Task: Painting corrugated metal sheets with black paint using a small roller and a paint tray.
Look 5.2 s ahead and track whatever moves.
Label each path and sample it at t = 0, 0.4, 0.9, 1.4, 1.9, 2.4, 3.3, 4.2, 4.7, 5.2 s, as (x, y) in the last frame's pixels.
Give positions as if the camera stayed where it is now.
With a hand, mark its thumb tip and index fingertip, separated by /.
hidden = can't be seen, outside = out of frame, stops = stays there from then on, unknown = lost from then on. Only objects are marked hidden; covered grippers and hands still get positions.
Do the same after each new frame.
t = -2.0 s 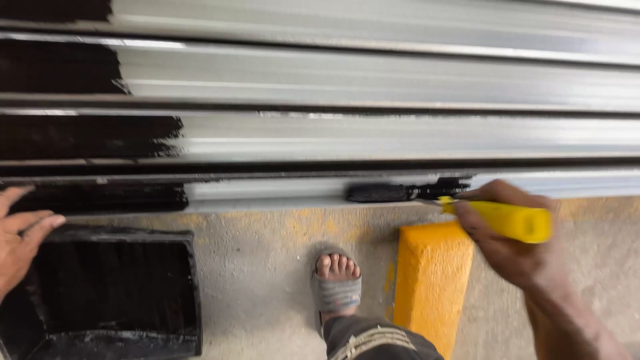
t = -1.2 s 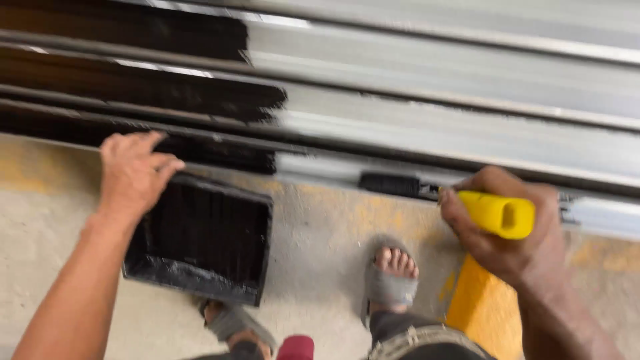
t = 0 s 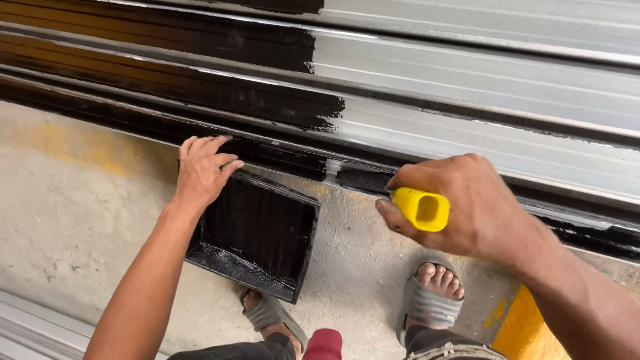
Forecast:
small paint roller with yellow handle: (405, 199) (349, 182) (332, 180) (341, 193) (371, 229) (409, 275) hidden (452, 289) (504, 286) (548, 279)
left hand: (241, 163)/(236, 159) (242, 165)/(238, 160) (246, 167)/(240, 164) (248, 162)/(243, 158) (251, 159)/(246, 154) (258, 157)/(244, 145) (256, 146)/(249, 145) (250, 151)/(242, 147) (249, 155)/(240, 156) (247, 157)/(238, 153)
right hand: (379, 210)/(403, 210) (319, 183)/(361, 191) (322, 197)/(340, 185) (314, 204)/(340, 204) (352, 240)/(368, 228) (395, 291)/(395, 264) unknown

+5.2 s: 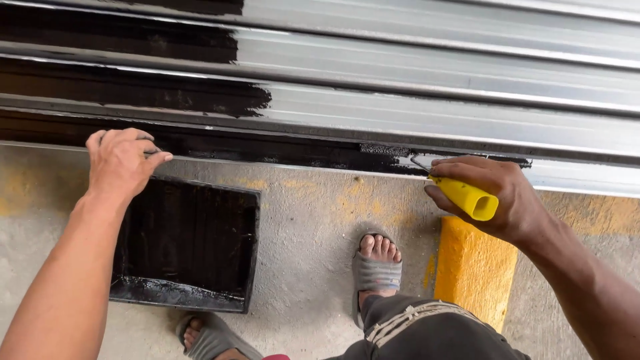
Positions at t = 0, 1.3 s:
small paint roller with yellow handle: (438, 180) (475, 218)
left hand: (170, 156)/(158, 156) (158, 162)/(150, 160)
right hand: (429, 205)/(430, 181) (471, 244)/(473, 220)

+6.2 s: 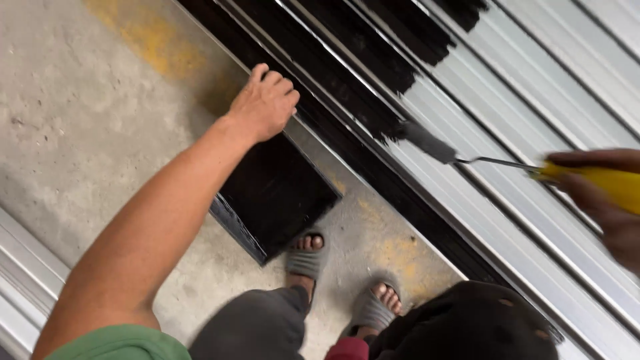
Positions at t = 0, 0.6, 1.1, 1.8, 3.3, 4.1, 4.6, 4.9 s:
small paint roller with yellow handle: (545, 173) (365, 113) (389, 162) (383, 196) (392, 209) (424, 242) (443, 257) (453, 268)
left hand: (295, 112)/(290, 104) (293, 77)/(302, 63) (317, 97)/(324, 80) (314, 96)/(318, 80) (320, 92)/(316, 81) stops
right hand: (529, 168)/(527, 150) (350, 113)/(361, 106) (372, 180)/(386, 163) (378, 200)/(385, 199) (390, 213)/(377, 204) (426, 247)/(411, 237) (445, 262)/(429, 253) (452, 271)/(435, 263)

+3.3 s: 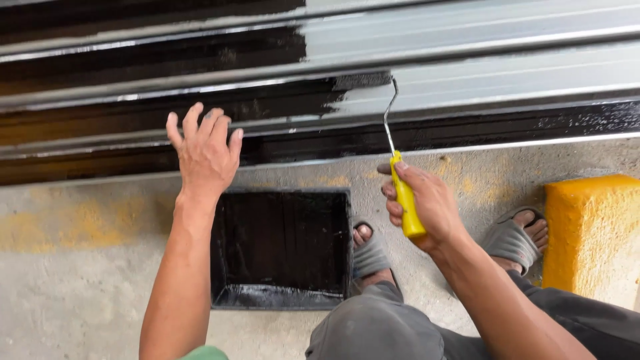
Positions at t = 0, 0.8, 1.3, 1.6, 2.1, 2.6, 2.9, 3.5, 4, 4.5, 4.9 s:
small paint roller with yellow handle: (397, 161) (454, 159) (485, 153) (504, 154) (564, 151) (566, 154) (582, 149) (631, 119) (589, 157) (565, 147) (639, 161)
left hand: (239, 131)/(227, 125) (235, 126)/(226, 124) (236, 128)/(225, 125) (239, 129)/(226, 126) (239, 134)/(228, 133) (238, 136)/(227, 132) (240, 139)/(229, 134) (238, 142)/(228, 137) (241, 144)/(230, 138) (245, 138)/(231, 129) (246, 141)/(230, 135)
right hand: (399, 167)/(380, 171) (461, 162)/(439, 167) (492, 156)/(469, 163) (507, 158)/(483, 165) (569, 176)/(555, 174) (575, 168)/(567, 145) (594, 167)/(580, 141) outside/(635, 118) (601, 173)/(588, 147) (567, 167)/(560, 140) outside/(632, 155)

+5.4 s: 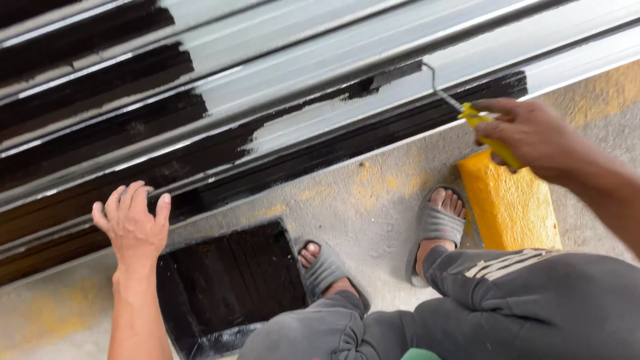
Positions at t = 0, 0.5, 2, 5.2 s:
small paint roller with yellow handle: (469, 113) (452, 121) (495, 104) (448, 26)
right hand: (477, 130)/(466, 114) (460, 136)/(455, 114) (504, 111)/(496, 95) (457, 25)/(448, 20)

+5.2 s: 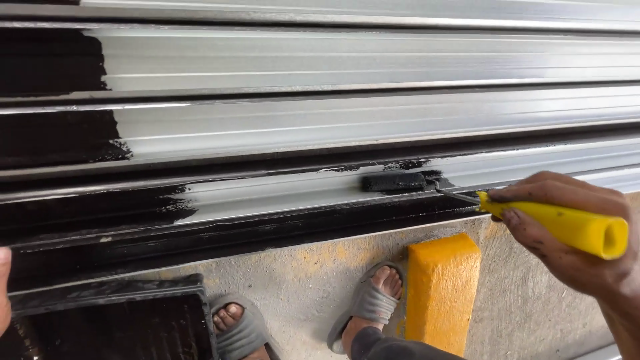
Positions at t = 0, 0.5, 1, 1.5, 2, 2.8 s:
small paint roller with yellow handle: (490, 203) (475, 220) (456, 226) (410, 231) (371, 232) (319, 245)
right hand: (502, 212)/(492, 195) (494, 227)/(479, 208) (472, 239)/(457, 218) (415, 249)/(411, 228) (377, 241)/(375, 229) (324, 244)/(323, 234)

